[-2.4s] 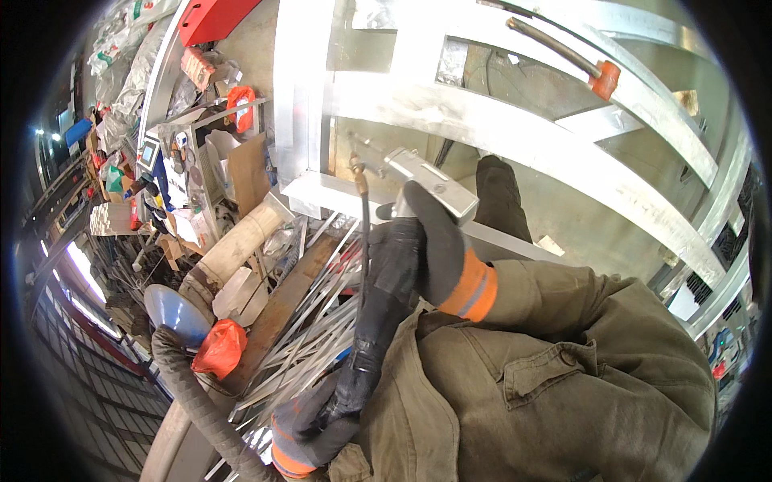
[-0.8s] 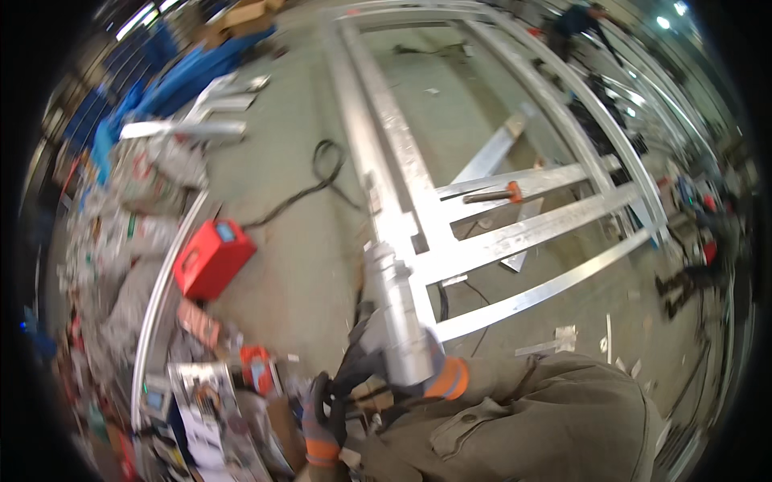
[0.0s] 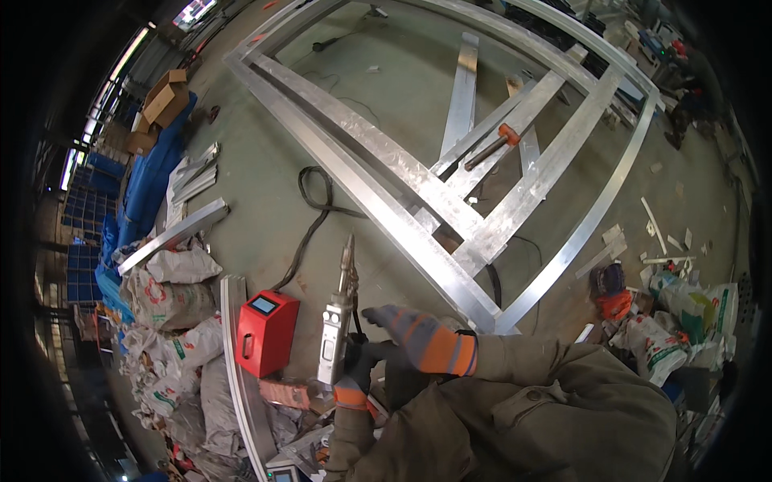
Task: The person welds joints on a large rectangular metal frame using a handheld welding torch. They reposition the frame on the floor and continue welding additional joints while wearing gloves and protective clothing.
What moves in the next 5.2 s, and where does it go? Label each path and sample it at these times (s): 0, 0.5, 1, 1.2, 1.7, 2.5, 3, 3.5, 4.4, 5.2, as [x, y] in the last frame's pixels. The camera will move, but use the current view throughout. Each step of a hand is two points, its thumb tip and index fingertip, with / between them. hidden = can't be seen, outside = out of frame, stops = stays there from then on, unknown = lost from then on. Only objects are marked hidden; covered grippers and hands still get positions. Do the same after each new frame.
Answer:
handheld welding torch with black cable: [337, 331] [296, 318] [270, 311] [257, 306] [255, 287] [244, 242] [219, 209] [191, 179] [191, 158] [168, 149]
left hand: [370, 352]/[367, 343] [318, 328]/[313, 319] [288, 316]/[288, 309] [278, 309]/[275, 304] [271, 297]/[277, 292] [262, 261]/[263, 257] [232, 202]/[240, 208] [198, 170]/[205, 177] [185, 144]/[192, 149] [170, 142]/[177, 143]
right hand: [370, 349]/[370, 309] [309, 320]/[314, 305] [266, 317]/[276, 312] [246, 310]/[259, 306] [238, 283]/[252, 281] [249, 231]/[263, 228] [266, 253]/[273, 257] [243, 207]/[251, 197] [291, 211]/[303, 215] [223, 167]/[233, 172]

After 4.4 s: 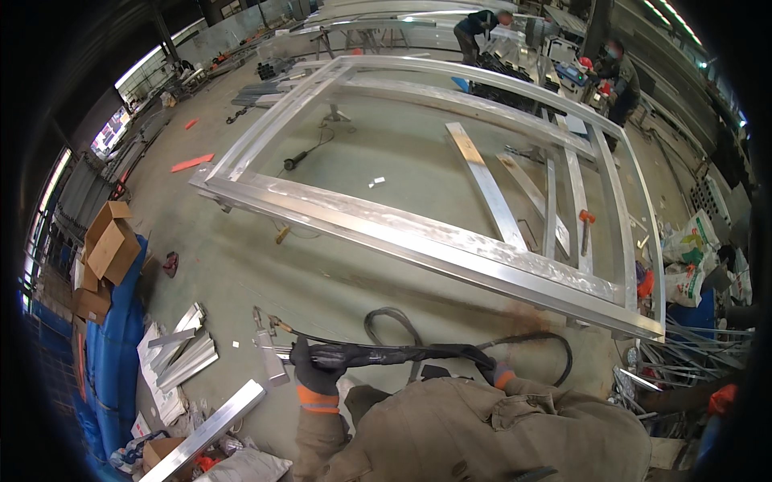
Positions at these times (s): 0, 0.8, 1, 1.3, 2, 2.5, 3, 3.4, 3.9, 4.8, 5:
handheld welding torch with black cable: [276, 355] [176, 334] [162, 319] [151, 262] [185, 155] [189, 130] [221, 137] [190, 175] [198, 173] [250, 179] [260, 179]
large rectangular aluminum frame: [416, 255] [416, 255] [416, 255] [416, 255] [416, 255] [416, 255] [416, 255] [416, 255] [416, 255] [416, 255] [263, 175]
left hand: [295, 339]/[322, 346] [180, 324]/[191, 323] [169, 311]/[177, 309] [155, 259]/[163, 260] [181, 157]/[183, 167] [187, 133]/[191, 143] [199, 141]/[202, 149] [174, 185]/[177, 192] [178, 184]/[183, 192] [218, 167]/[224, 170] [223, 175]/[230, 179]
right hand: [479, 365]/[486, 363] [345, 354]/[369, 356] [305, 318]/[326, 320] [277, 279]/[295, 284] [198, 293]/[202, 301] [193, 263]/[198, 272] [202, 275]/[205, 281] [185, 269]/[187, 276] [165, 213]/[173, 218] [239, 183]/[246, 189] [249, 181]/[258, 188]

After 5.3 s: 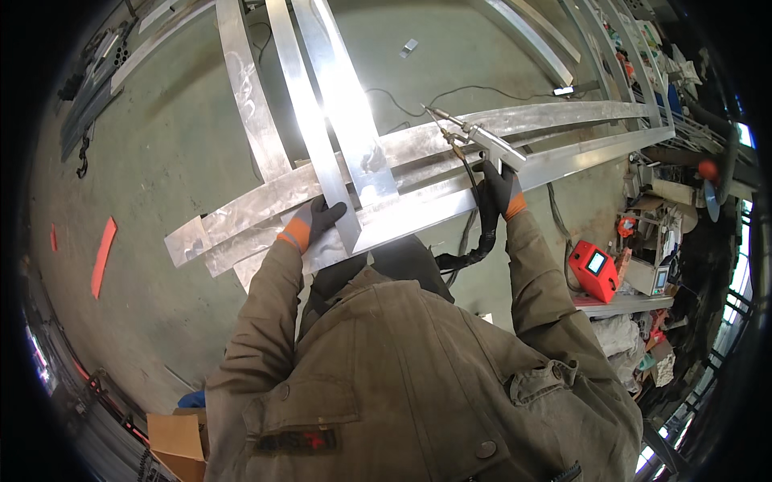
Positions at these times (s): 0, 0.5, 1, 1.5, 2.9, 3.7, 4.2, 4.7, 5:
handheld welding torch with black cable: [493, 148] [499, 150] [501, 149] [503, 148] [490, 132] [486, 137] [486, 142] [484, 143] [502, 166]
left hand: [345, 207]/[341, 199] [340, 201]/[341, 195] [340, 197]/[341, 192] [343, 200]/[341, 191] [357, 248]/[346, 236] [352, 239]/[344, 231] [343, 232]/[342, 224] [344, 226]/[334, 223] [339, 226]/[337, 222]
right hand: [485, 165]/[482, 163] [491, 161]/[486, 160] [495, 160]/[486, 160] [493, 161]/[488, 157] [484, 145]/[477, 144] [481, 151]/[473, 150] [482, 155]/[473, 153] [480, 157]/[474, 155] [497, 181]/[490, 184]

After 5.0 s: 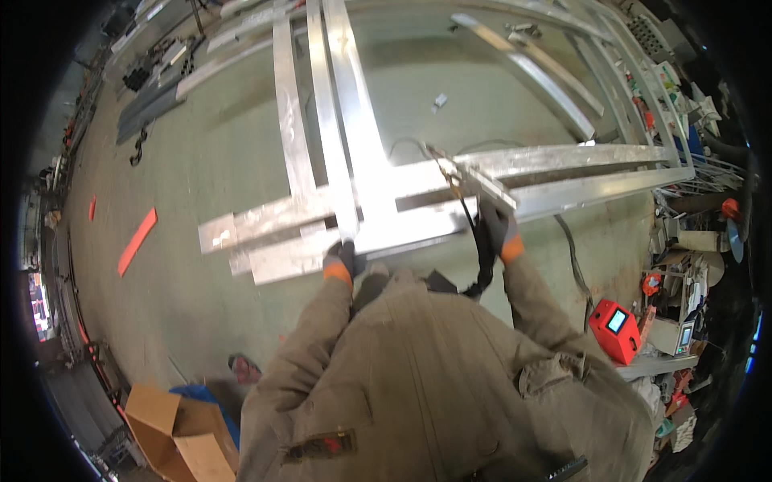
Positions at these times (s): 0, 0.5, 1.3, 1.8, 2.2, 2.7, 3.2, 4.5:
handheld welding torch with black cable: [489, 190] [548, 251] [477, 70] [433, 179] [419, 189] [415, 200] stops
large rectangular aluminum frame: [555, 196] [560, 196] [538, 204] stops
left hand: [347, 242]/[347, 241] [357, 239]/[354, 245] [351, 251]/[347, 254] [349, 257]/[344, 261] stops
right hand: [483, 203]/[479, 209] [532, 279]/[535, 264] [492, 67]/[468, 82] [447, 165]/[435, 178] [430, 183]/[417, 191] [426, 187]/[417, 196] [428, 191]/[423, 201] [423, 187]/[414, 199]

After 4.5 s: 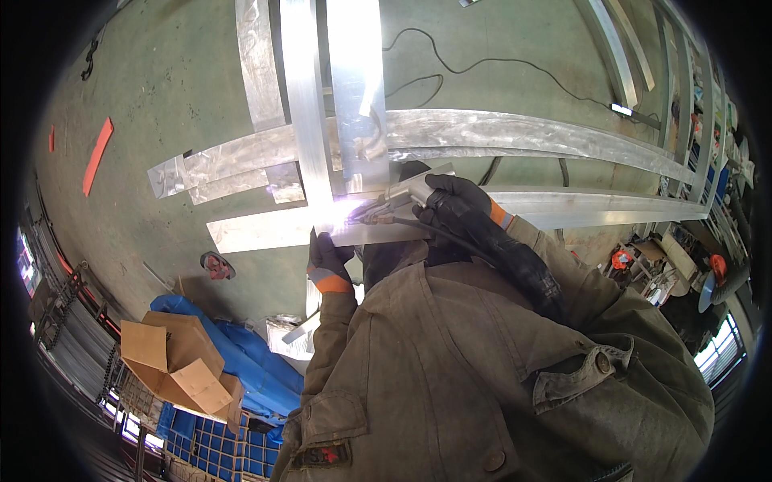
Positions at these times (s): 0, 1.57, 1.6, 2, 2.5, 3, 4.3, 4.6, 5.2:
left hand: [322, 235]/[319, 226] [354, 245]/[311, 228] stops

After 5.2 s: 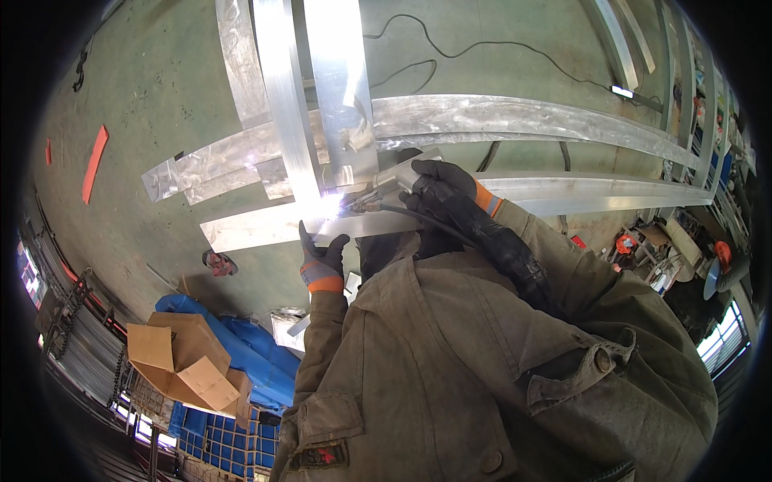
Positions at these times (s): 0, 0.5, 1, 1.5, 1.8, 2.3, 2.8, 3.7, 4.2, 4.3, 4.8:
left hand: [346, 239]/[302, 224] [346, 239]/[301, 224] [346, 239]/[301, 223] [345, 239]/[301, 223] [345, 238]/[300, 224] [345, 239]/[301, 223] [344, 238]/[299, 222] [344, 238]/[301, 225] [356, 258]/[316, 239] [356, 259]/[313, 243] [353, 256]/[308, 243]
right hand: [417, 162]/[406, 173] [418, 165]/[405, 175] [420, 166]/[407, 177] [421, 166]/[407, 179] [424, 170]/[408, 178] [422, 171]/[408, 181] [426, 172]/[410, 182] [432, 171]/[413, 179] [423, 166]/[408, 179] stops

